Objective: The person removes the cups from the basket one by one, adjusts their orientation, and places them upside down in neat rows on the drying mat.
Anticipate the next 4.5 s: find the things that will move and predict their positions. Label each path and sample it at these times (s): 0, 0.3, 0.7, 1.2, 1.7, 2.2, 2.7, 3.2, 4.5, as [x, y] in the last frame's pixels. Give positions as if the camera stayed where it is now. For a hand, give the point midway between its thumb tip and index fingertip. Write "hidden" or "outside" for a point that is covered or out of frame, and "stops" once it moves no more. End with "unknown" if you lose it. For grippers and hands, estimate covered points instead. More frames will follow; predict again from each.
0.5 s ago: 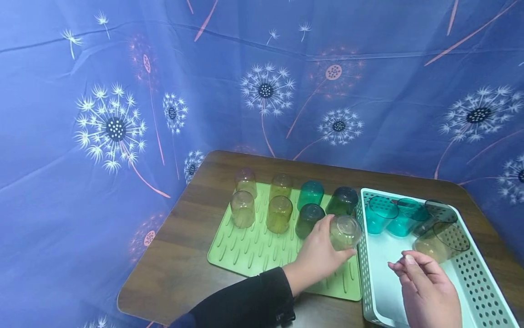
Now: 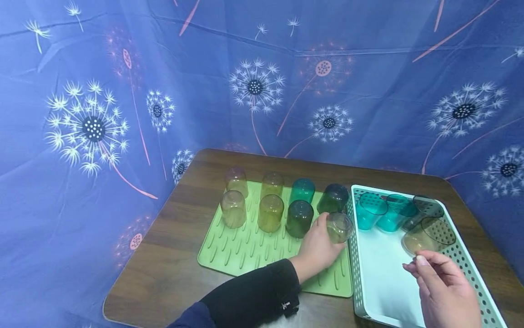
translucent amber cup: [427, 237] [427, 237] [422, 237] [418, 238] [417, 240] [421, 225] [397, 214] [313, 253] [230, 229]
left hand: [339, 230] [338, 226] [335, 225] [334, 236] [312, 245] [305, 244] [310, 248] [311, 255] [233, 226]
right hand: [425, 256] [445, 237] [446, 233] [441, 253] [433, 249] [451, 228] [431, 226] [331, 251] [304, 281]

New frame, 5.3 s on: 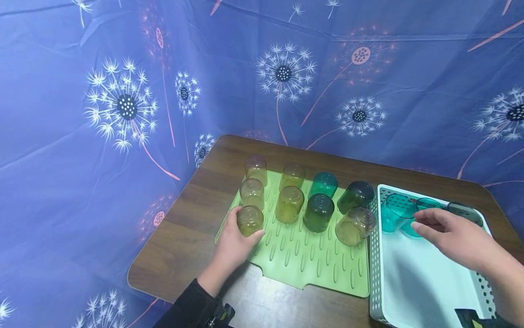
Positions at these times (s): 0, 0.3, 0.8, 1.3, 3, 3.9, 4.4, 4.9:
translucent teal cup: [396, 212] [396, 212] [396, 215] [409, 203] [325, 259] [302, 242] [292, 234] [293, 237]
left hand: [251, 220] [253, 222] [254, 222] [255, 221] [315, 251] [309, 243] [295, 236] [295, 240]

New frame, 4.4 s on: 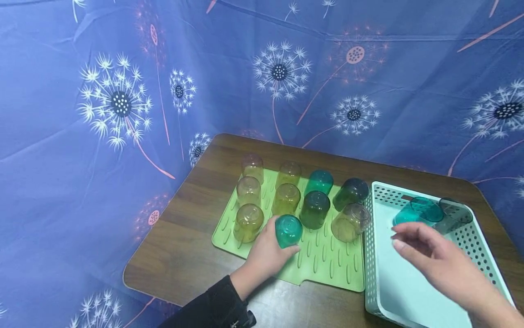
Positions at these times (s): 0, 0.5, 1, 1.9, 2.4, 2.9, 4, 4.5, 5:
translucent teal cup: [418, 214] [413, 220] [412, 219] [387, 233] [349, 248] [340, 254] [330, 245] stops
left hand: [291, 234] [291, 238] [289, 235] [326, 259] [341, 265] [345, 256] [331, 248] [333, 249] [335, 253]
right hand: [398, 236] [424, 224] [426, 226] [417, 245] [361, 250] [368, 260] [438, 234] unknown

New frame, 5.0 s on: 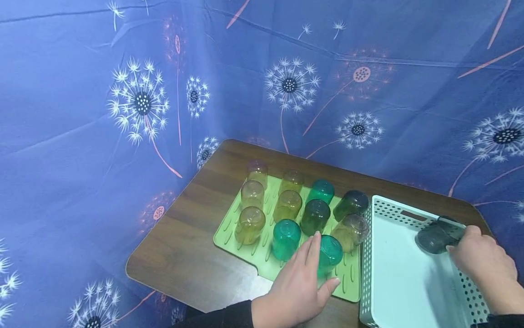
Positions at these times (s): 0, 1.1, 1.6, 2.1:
dark gray cup: hidden [436, 226] [454, 207] [368, 262]
left hand: [331, 256] [325, 250] [335, 256] [362, 279]

